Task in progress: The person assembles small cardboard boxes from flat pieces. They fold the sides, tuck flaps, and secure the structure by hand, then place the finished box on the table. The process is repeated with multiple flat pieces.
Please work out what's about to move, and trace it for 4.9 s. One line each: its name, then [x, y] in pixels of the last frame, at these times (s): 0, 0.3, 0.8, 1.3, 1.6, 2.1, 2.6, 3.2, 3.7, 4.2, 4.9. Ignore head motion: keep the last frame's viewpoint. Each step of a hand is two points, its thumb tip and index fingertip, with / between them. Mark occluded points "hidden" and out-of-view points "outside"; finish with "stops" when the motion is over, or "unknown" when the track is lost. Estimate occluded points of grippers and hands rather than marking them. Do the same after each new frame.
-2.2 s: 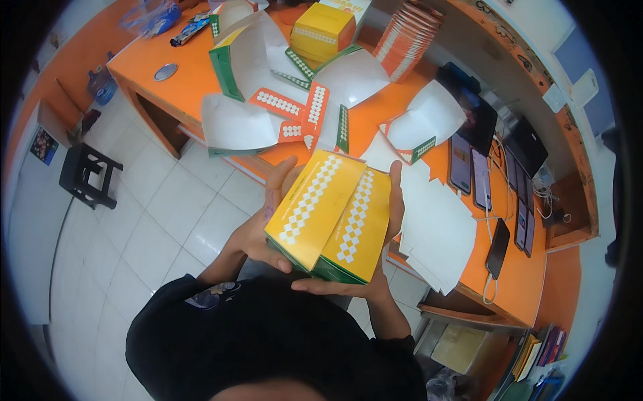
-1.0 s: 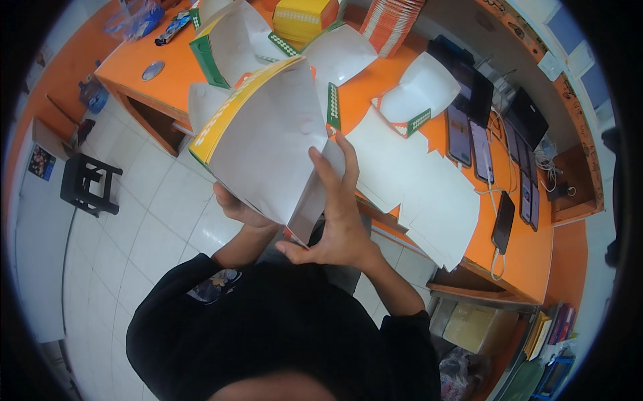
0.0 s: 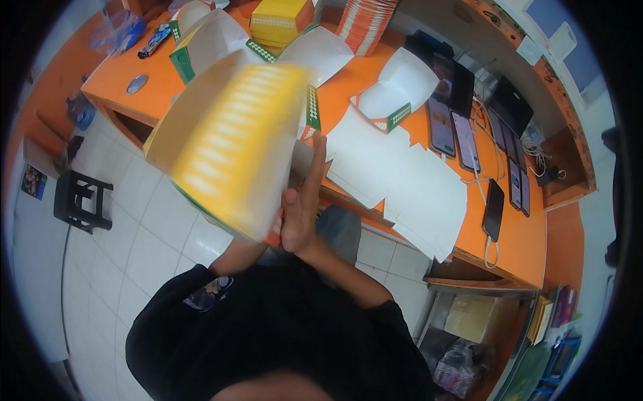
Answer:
yellow-green cardboard box (outermost of a nested bunch): [201, 130] [227, 151] [299, 140] [287, 135] [279, 146] [309, 150] [301, 156] [239, 152] [263, 164] [272, 143] [329, 174]
yellow-green cardboard box: [246, 150] [345, 192] [360, 167] [359, 154] [410, 155] [335, 194] hidden hidden hidden hidden hidden
yellow-green cardboard box: [395, 92] [395, 92] [395, 92] [395, 92] [395, 92] [395, 92] [395, 92] [400, 82] [311, 152] [325, 171] [347, 194]
left hand: [209, 196]/[251, 140] [232, 199]/[281, 161] [233, 184]/[284, 156] [238, 171]/[287, 146] [237, 163]/[290, 130] [258, 195]/[296, 142] [280, 223]/[306, 156] [239, 197]/[257, 130] [230, 153]/[283, 143] [285, 218]/[308, 179] [331, 263]/[347, 216]
right hand: [274, 204]/[306, 152] [263, 240]/[276, 185] [265, 229]/[275, 185] [294, 225]/[305, 189] [322, 239]/[330, 194] [297, 237]/[306, 174] [273, 234]/[312, 131] [370, 109]/[376, 86] [364, 243]/[350, 247] [353, 246]/[414, 147] [309, 216]/[385, 118]

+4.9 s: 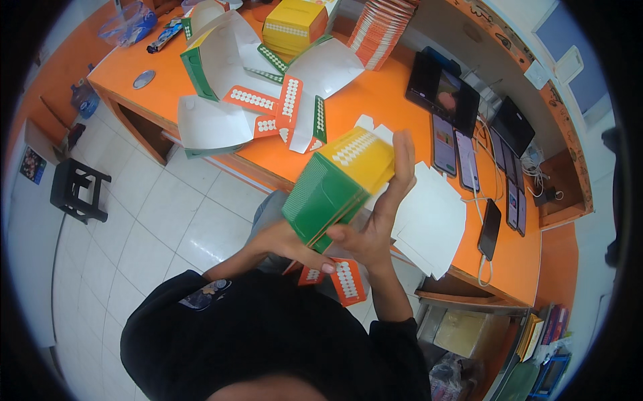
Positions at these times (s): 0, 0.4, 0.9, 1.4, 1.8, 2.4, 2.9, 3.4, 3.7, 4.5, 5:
yellow-green cardboard box (outermost of a nested bunch): [334, 188] [310, 179] [208, 170] [159, 174] [194, 140] [259, 150] [289, 163] [129, 176] [136, 169] [153, 163] [159, 160]
yellow-green cardboard box: [352, 211] [299, 198] [222, 180] [169, 186] hidden hidden hidden hidden hidden hidden hidden
yellow-green cardboard box: [316, 85] [316, 85] [316, 85] [320, 81] [333, 94] [344, 178] hidden hidden hidden hidden hidden
yellow-green cardboard box: [217, 68] [217, 68] [217, 68] [217, 68] [217, 68] [217, 68] [217, 68] [219, 69] [255, 37] [173, 168] hidden
yellow-green cardboard box: [221, 124] [221, 124] [221, 124] [221, 124] [221, 124] [221, 124] [221, 124] [221, 124] [221, 124] [221, 124] [263, 103]
left hand: [330, 275]/[347, 229] [313, 254]/[325, 227] [277, 229]/[298, 188] [156, 187]/[185, 135] [216, 211]/[219, 120] [273, 248]/[300, 193] [275, 252]/[303, 185] [129, 216]/[147, 145] [137, 214]/[148, 140] [170, 229]/[181, 133] [178, 210]/[162, 145]
right hand: [313, 229]/[394, 138] [359, 217]/[410, 121] [237, 235]/[275, 154] [304, 38]/[351, 39] [333, 101]/[369, 23] [300, 264]/[358, 123] [312, 255]/[304, 118] [203, 88]/[217, 54] [218, 59]/[228, 40] [204, 215]/[192, 179] [258, 120]/[257, 95]

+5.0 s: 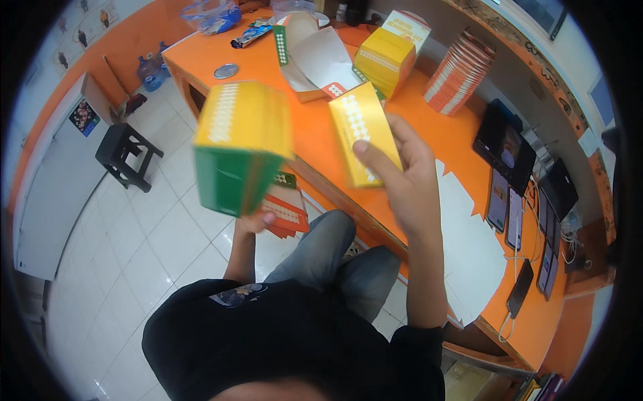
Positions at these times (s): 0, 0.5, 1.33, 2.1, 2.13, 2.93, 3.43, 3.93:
yellow-green cardboard box (outermost of a nested bunch): [241, 155] [301, 175] [336, 197] [199, 165] [199, 164] [200, 145] [199, 157] [192, 152]
yellow-green cardboard box: [364, 132] [386, 175] hidden hidden hidden hidden hidden hidden
yellow-green cardboard box: [330, 65] [330, 65] [330, 65] [332, 65] [328, 64] [228, 150] [229, 155] hidden
yellow-green cardboard box: [295, 48] [295, 48] [295, 48] [295, 48] [295, 48] [295, 48] [295, 48] [292, 71]
left hand: [252, 209]/[244, 142] [280, 188]/[273, 134] [278, 187]/[314, 148] [176, 202]/[208, 133] [176, 202]/[208, 135] [214, 188]/[230, 127] [232, 202]/[235, 145] [229, 195]/[215, 137]
right hand: [358, 147]/[356, 122] [379, 179]/[353, 151] [380, 196]/[392, 160] [308, 67]/[332, 33] [306, 72]/[329, 31] [210, 167]/[250, 69] [210, 111]/[227, 60] [291, 84]/[288, 71]

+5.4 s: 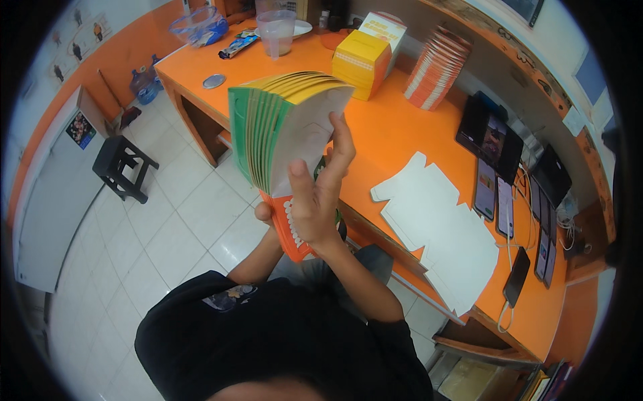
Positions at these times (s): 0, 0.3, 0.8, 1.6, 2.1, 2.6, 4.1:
yellow-green cardboard box (outermost of a nested bunch): [276, 150] [222, 151] [183, 141] [330, 149] [330, 149] [330, 149] [311, 146]
stack of nested yellow boxes: [361, 64] [361, 64] [350, 73] [390, 91] [363, 118] [328, 94] [319, 103]
stack of nested white printed boxes: [384, 32] [384, 32] [384, 32] [298, 68] [330, 71] [332, 50] [344, 64]
left hand: [299, 215]/[306, 150] [206, 188]/[232, 130] [173, 208]/[184, 132] [296, 92]/[405, 30] [297, 85]/[353, 70] [313, 71]/[331, 49] [292, 65]/[304, 58]
right hand: [277, 170]/[331, 115] [308, 79]/[331, 57] [353, 84]/[363, 43] [431, 70]/[400, 68] [399, 110]/[376, 125] [348, 76]/[350, 122] [333, 78]/[327, 75]

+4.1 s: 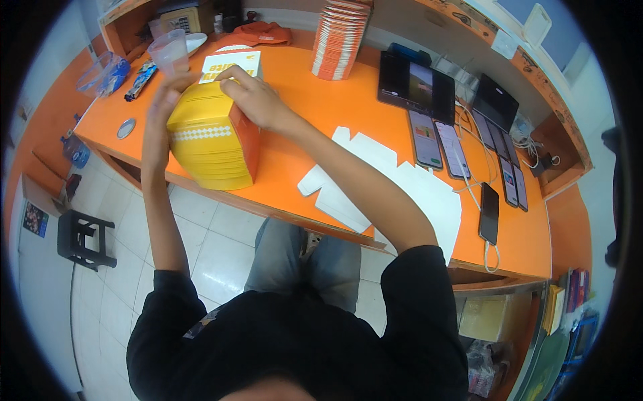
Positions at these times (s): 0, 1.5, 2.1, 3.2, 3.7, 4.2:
yellow-green cardboard box (outermost of a nested bunch): [219, 168] [243, 104] [243, 104] [243, 104] hidden hidden
stack of nested yellow boxes: [211, 122] [245, 64] stops
stack of nested white printed boxes: [231, 68] [279, 53] stops
left hand: [178, 91]/[190, 79] [356, 153]/[363, 138] [356, 124]/[359, 105] unknown
right hand: [224, 87]/[220, 84] outside outside/[526, 385] unknown

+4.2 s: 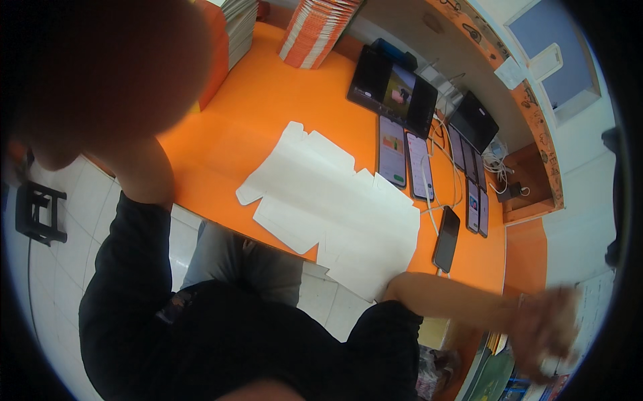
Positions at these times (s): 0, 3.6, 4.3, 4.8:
pile of flat white cardboard blanks: [332, 208] [332, 208] [311, 198] [292, 210]

